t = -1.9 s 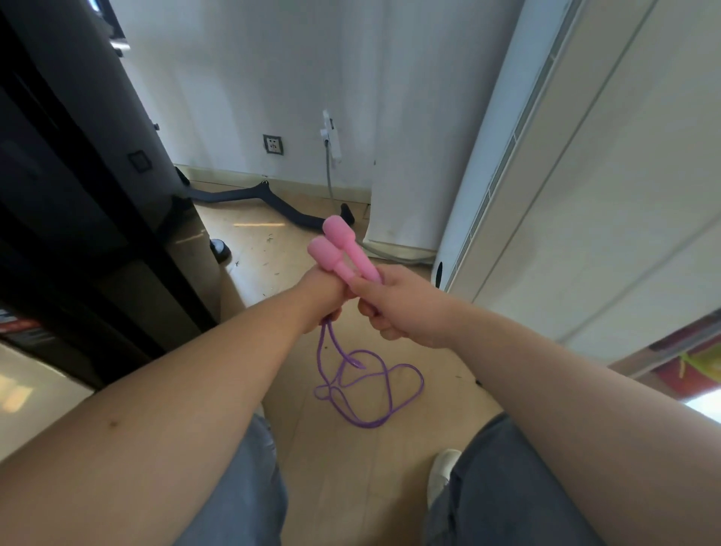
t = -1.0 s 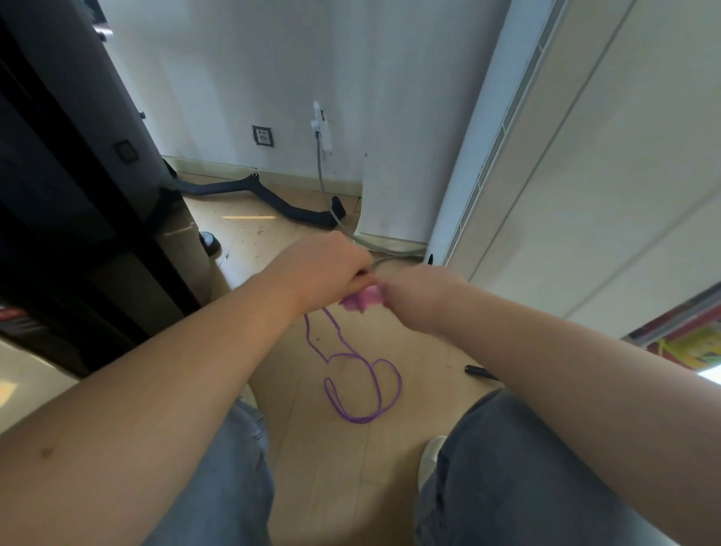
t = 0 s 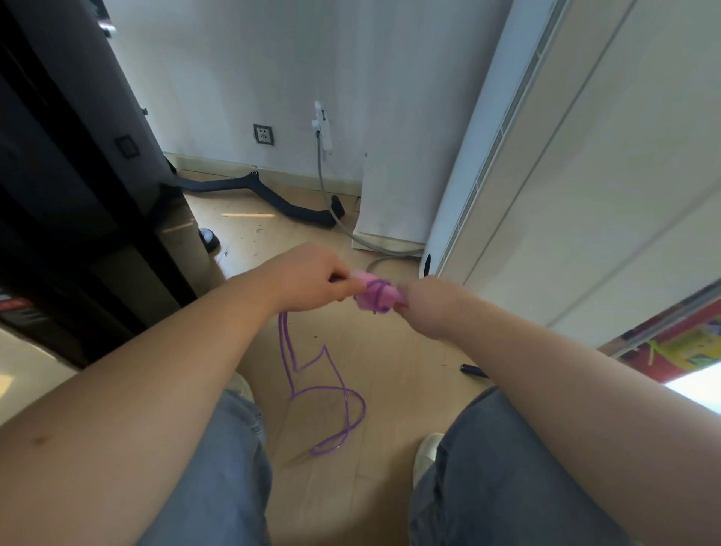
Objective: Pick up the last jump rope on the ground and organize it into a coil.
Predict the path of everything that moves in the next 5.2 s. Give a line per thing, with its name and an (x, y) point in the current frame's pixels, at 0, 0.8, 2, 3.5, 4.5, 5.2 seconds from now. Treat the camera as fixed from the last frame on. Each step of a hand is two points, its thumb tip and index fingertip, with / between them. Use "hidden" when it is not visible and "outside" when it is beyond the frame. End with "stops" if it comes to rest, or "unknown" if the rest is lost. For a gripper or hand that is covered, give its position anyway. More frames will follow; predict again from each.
purple jump rope with pink handles: (379, 294) (372, 241) (364, 238) (368, 240) (334, 262) (338, 325)
left hand: (367, 279)/(339, 297) (353, 270)/(345, 290) (351, 253)/(344, 283) (343, 257)/(340, 291) (313, 276)/(311, 280) (369, 270)/(328, 290)
right hand: (398, 301)/(406, 304) (382, 256)/(396, 265) (369, 253)/(377, 266) (370, 249)/(383, 269) (343, 283)/(351, 292) (363, 326)/(370, 328)

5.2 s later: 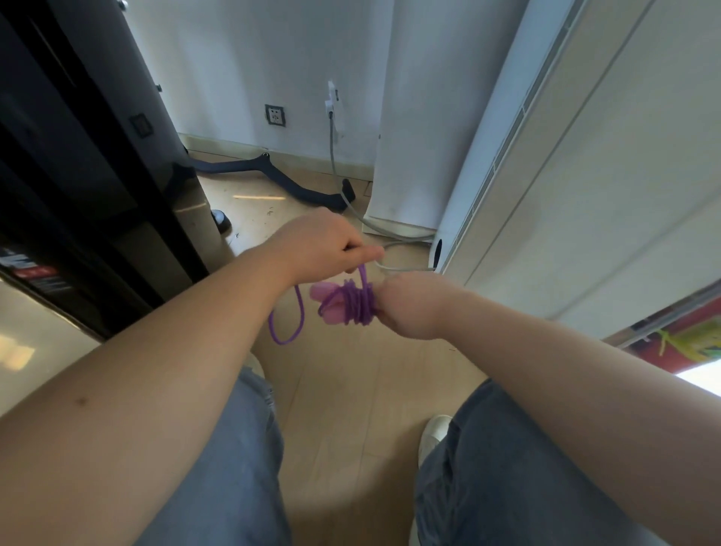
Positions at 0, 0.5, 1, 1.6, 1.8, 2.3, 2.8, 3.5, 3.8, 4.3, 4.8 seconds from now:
purple jump rope with pink handles: (353, 302) (350, 238) (382, 257) (335, 308) (333, 300) (347, 280) (351, 270) (357, 254) (364, 256) (361, 269) (362, 270)
left hand: (386, 247)/(345, 267) (326, 256)/(322, 254) (385, 284)/(359, 294) (351, 262)/(309, 291) (346, 253)/(328, 297) (354, 228)/(325, 267) (346, 242)/(356, 251) (349, 225)/(360, 237) (341, 243)/(362, 230) (349, 224)/(353, 222) (353, 229)/(359, 222)
right hand: (377, 304)/(384, 307) (363, 255)/(365, 248) (420, 268)/(410, 267) (361, 300)/(362, 299) (360, 292)/(359, 286) (341, 275)/(358, 214) (351, 272)/(348, 230) (366, 249)/(357, 245) (376, 248)/(372, 252) (373, 241)/(357, 239) (379, 245)/(357, 244)

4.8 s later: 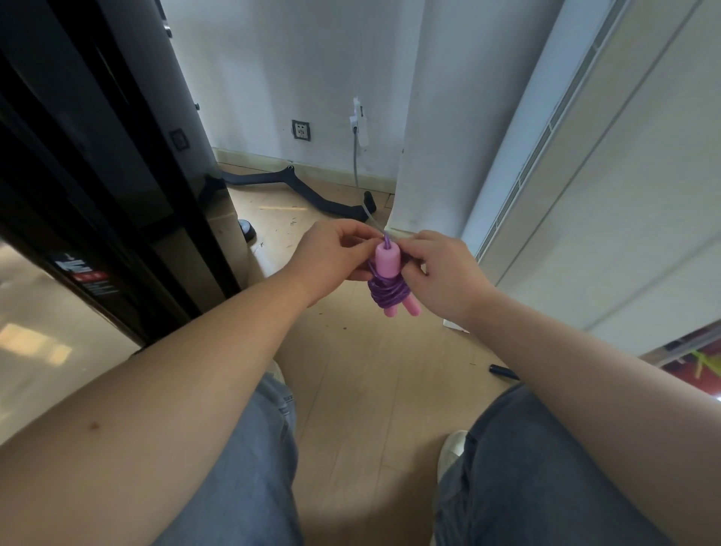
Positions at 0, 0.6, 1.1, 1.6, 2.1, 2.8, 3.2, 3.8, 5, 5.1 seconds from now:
purple jump rope with pink handles: (389, 281) (396, 254) (416, 288) (417, 291) (407, 282) (413, 334) (407, 338) (421, 349) (359, 116) (366, 61)
left hand: (381, 242)/(387, 235) (378, 232)/(375, 238) (371, 239)/(375, 249) (411, 266)/(412, 274) (411, 278)/(394, 263) (409, 279)/(405, 278) (421, 273)/(405, 278) (432, 265)/(431, 298) (339, 82)/(338, 84) (343, 25)/(341, 28)
right hand: (407, 257)/(385, 256) (374, 263)/(385, 210) (390, 277)/(383, 234) (389, 295)/(392, 255) (399, 300)/(406, 266) (389, 298)/(397, 297) (403, 297)/(405, 298) (430, 270)/(430, 282) (361, 78)/(358, 82) (367, 16)/(364, 22)

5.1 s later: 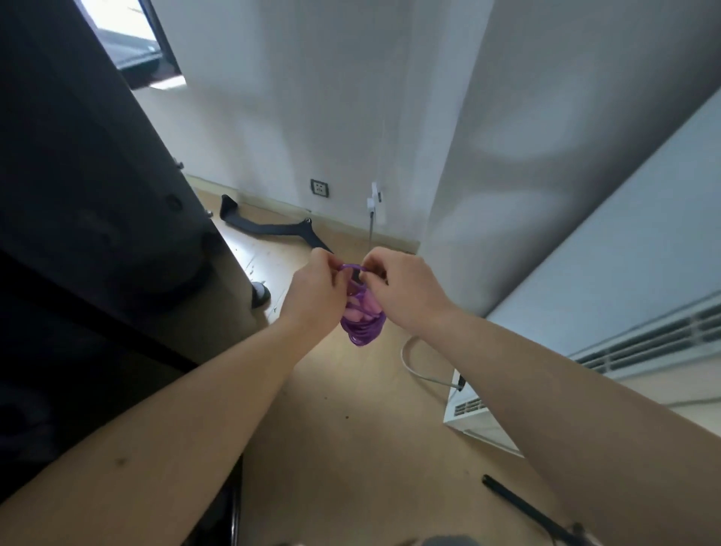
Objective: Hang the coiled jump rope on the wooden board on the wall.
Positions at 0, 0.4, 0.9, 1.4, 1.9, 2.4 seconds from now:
purple jump rope with pink handles: (363, 315) (443, 144) outside outside outside outside
left hand: (343, 266)/(341, 265) (396, 23)/(401, 24) outside outside outside outside
right hand: (367, 271)/(364, 275) (462, 16)/(463, 36) outside outside outside outside

